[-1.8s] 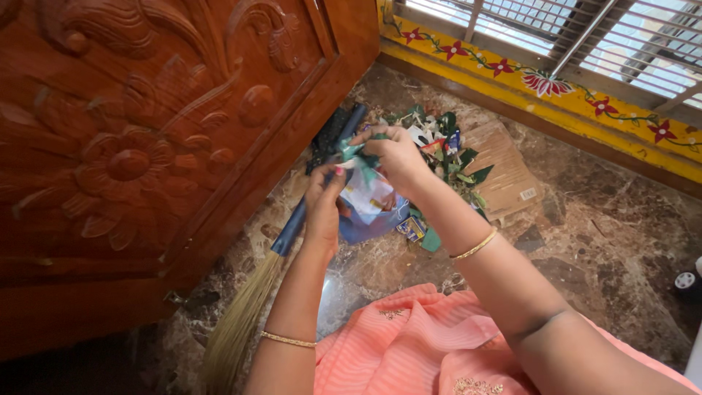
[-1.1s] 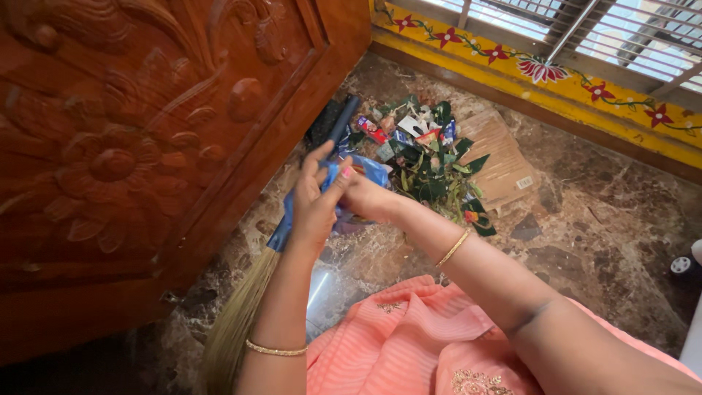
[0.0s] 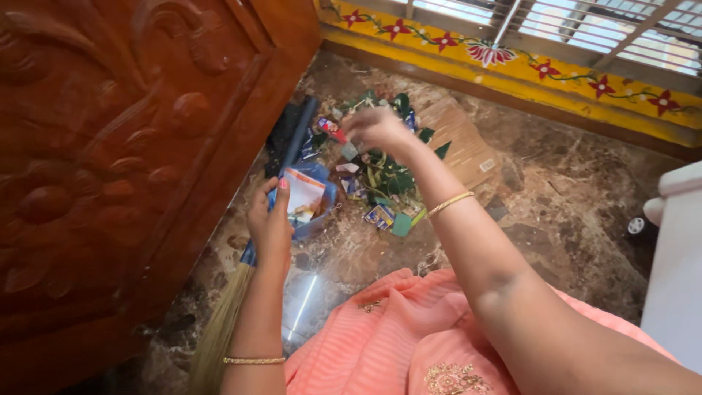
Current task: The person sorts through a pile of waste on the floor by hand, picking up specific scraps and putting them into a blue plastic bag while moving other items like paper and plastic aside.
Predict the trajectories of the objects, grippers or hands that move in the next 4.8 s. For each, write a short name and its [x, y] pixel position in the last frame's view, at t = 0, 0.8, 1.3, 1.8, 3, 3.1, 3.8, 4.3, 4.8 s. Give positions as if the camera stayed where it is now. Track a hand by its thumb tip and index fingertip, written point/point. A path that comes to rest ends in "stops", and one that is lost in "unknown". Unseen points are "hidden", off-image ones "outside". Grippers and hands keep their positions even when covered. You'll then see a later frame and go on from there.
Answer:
blue plastic bag: [306, 202] [315, 204] [312, 197] [327, 222] [286, 208] hidden hidden hidden [215, 238]
brown cardboard sheet: [461, 146] [451, 129] [411, 84] [341, 134] [326, 246] [327, 253] [321, 258] [321, 246] [284, 211]
left hand: [283, 185]/[281, 184] [297, 185]/[291, 182] [290, 179]/[277, 171] [285, 175]/[302, 175] [328, 218]/[325, 218] [328, 218]/[328, 218] [298, 204]/[309, 219] [282, 185]/[298, 191] [239, 187]/[244, 198]
right hand: [364, 141]/[355, 133] [444, 155]/[449, 157] [463, 97]/[459, 88] [408, 125]/[402, 118] [331, 209]/[328, 204] [323, 210]/[323, 206] [310, 209]/[306, 204] [307, 178]/[303, 173] [399, 60]/[397, 64]

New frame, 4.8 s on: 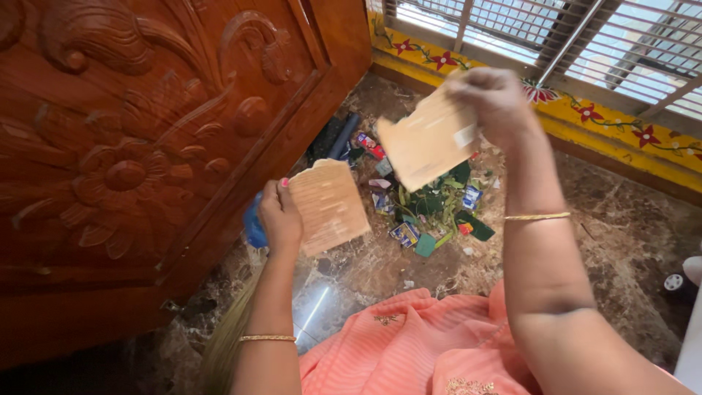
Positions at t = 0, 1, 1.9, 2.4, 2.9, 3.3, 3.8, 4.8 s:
blue plastic bag: [256, 223] [321, 267] [239, 227] [350, 219] [359, 236] [329, 246] [340, 255] [335, 262]
brown cardboard sheet: [327, 206] [362, 247] [310, 191] [342, 181] [351, 214] [332, 217] [326, 221] [336, 228]
left hand: [284, 179]/[286, 190] [346, 221]/[346, 215] [275, 180]/[280, 194] [300, 177]/[310, 171] [337, 194]/[335, 191] [316, 183]/[316, 189] [315, 186]/[312, 187] [316, 189]/[319, 194]
right hand: [453, 81]/[451, 85] [350, 214]/[334, 191] [446, 77]/[448, 79] [349, 154]/[357, 150] [348, 206]/[347, 193] [332, 205]/[333, 199] [331, 213]/[333, 206] [331, 223]/[336, 216]

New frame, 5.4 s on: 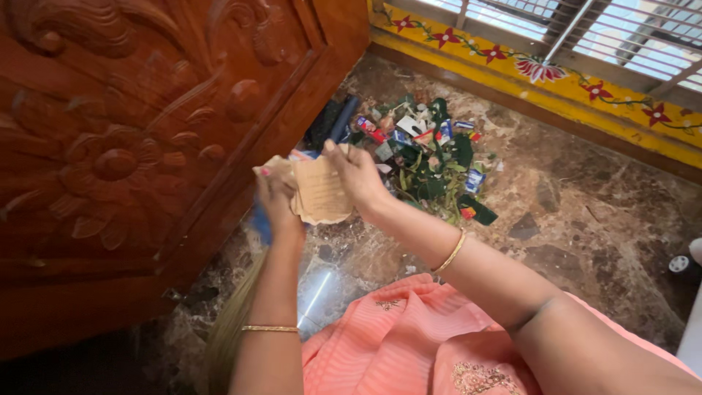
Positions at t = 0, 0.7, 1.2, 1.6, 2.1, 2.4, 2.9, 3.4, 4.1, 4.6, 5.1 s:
blue plastic bag: [263, 217] [338, 232] [349, 240] [338, 245] [310, 212] [302, 222] [342, 208] [324, 176] [337, 184] [372, 208] [316, 182]
brown cardboard sheet: [316, 189] [336, 201] [330, 212] [326, 215] [284, 214] [295, 175] [323, 168] [331, 180] hidden hidden [313, 182]
handful of dark green scraps: hidden hidden hidden hidden hidden hidden hidden hidden [415, 153] [415, 153] [389, 146]
left hand: [266, 172]/[271, 162] [327, 174]/[322, 174] [328, 174]/[324, 180] [315, 174]/[316, 186] [277, 180]/[277, 186] [278, 172]/[289, 173] [297, 163]/[314, 160] [324, 160]/[306, 147] [386, 183]/[385, 187] [344, 172]/[360, 186] [269, 152]/[289, 157]
right hand: [326, 144]/[328, 164] [337, 177]/[337, 164] [331, 213]/[332, 205] [329, 208]/[331, 202] [322, 239]/[306, 237] [311, 180]/[308, 175] [323, 164]/[321, 144] [329, 168]/[332, 163] [346, 209]/[343, 202] [360, 220]/[355, 199] [378, 162]/[384, 161]

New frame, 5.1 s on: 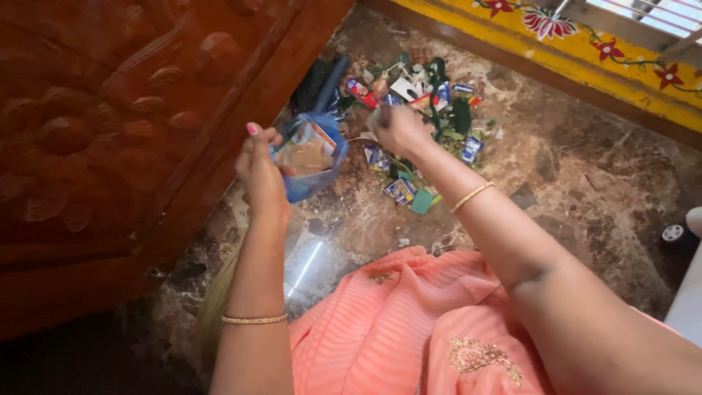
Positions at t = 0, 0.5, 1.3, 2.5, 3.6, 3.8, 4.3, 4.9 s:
blue plastic bag: [307, 157] [319, 163] [347, 166] [347, 167] [348, 179] [343, 183] [343, 185] [338, 175]
brown cardboard sheet: [304, 157] [316, 162] [343, 169] hidden [344, 186] [339, 191] [339, 194] hidden
red toothpaste box: [362, 93] [362, 93] [362, 93] [362, 93] [362, 93] [374, 101] [374, 117] [382, 108]
handful of dark green scraps: [386, 116] [416, 152] [436, 129] hidden [332, 168] [329, 171] [327, 172] [316, 170]
left hand: [253, 124]/[277, 130] [259, 135]/[282, 137] [307, 143]/[323, 152] [367, 154]/[368, 150] [307, 162]/[322, 166] [307, 163]/[322, 168] [303, 169]/[318, 172] [296, 146]/[312, 145]
right hand: [374, 134]/[380, 132] [408, 180]/[405, 163] [442, 140]/[442, 132] [338, 168]/[340, 164] [415, 176]/[400, 151] [406, 152]/[407, 137] [393, 158]/[395, 152] [410, 97]/[417, 78]

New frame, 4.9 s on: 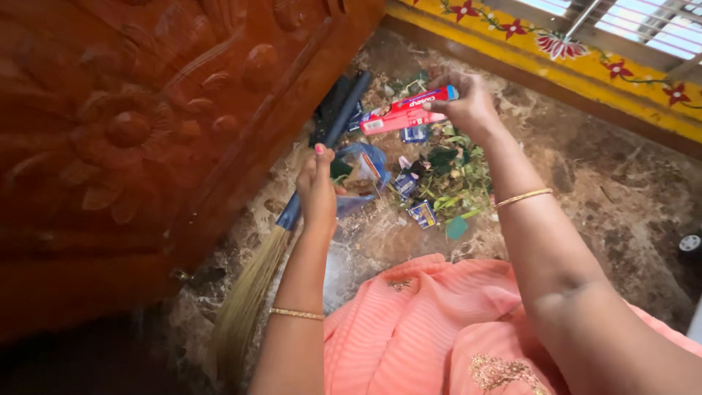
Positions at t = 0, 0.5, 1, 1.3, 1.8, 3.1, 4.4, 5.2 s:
blue plastic bag: [356, 178] [380, 190] [380, 205] [399, 188] [392, 208] [339, 163] [348, 194] [386, 188]
red toothpaste box: [408, 111] [413, 148] [392, 135] [393, 155] [372, 197] [316, 174] [425, 154] [415, 99]
left hand: [319, 148]/[332, 149] [384, 159]/[382, 153] [360, 159]/[357, 158] [370, 158]/[367, 167] [339, 144]/[347, 150] [268, 149]/[284, 160] [394, 167]/[388, 171] [369, 182]/[340, 126]
right hand: [426, 107]/[433, 89] [420, 132]/[420, 110] [392, 133]/[401, 93] [383, 144]/[383, 132] [363, 170]/[352, 160] [338, 198]/[343, 175] [434, 99]/[432, 94] [422, 89]/[423, 90]

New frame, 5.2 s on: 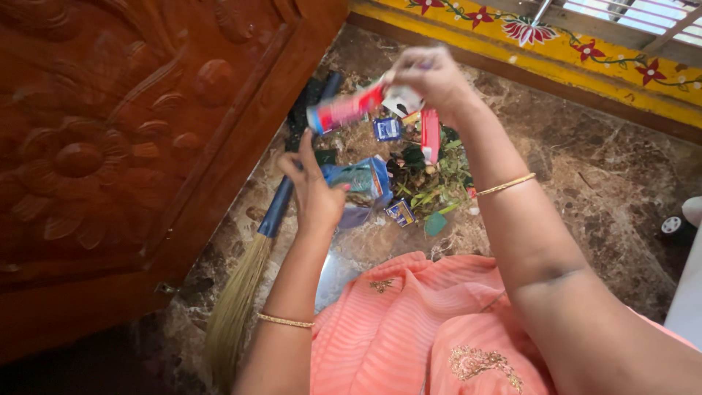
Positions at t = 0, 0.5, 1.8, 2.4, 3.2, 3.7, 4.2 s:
blue plastic bag: [359, 191] [334, 180] [398, 180] [359, 197] [371, 190] [310, 178] [322, 182]
red toothpaste box: [362, 105] [358, 84] hidden [342, 178] [315, 190] [297, 198] [312, 196]
left hand: [342, 186]/[306, 133] [313, 169]/[312, 160] [382, 203]/[376, 134] [333, 186]/[312, 141] [337, 193]/[335, 147] [281, 185]/[265, 144] [293, 190]/[280, 152]
right hand: [384, 89]/[386, 90] [397, 69]/[407, 75] [347, 202]/[340, 189] [344, 200]/[325, 178] [343, 193]/[344, 196] [392, 169]/[391, 121] [409, 192]/[402, 179]

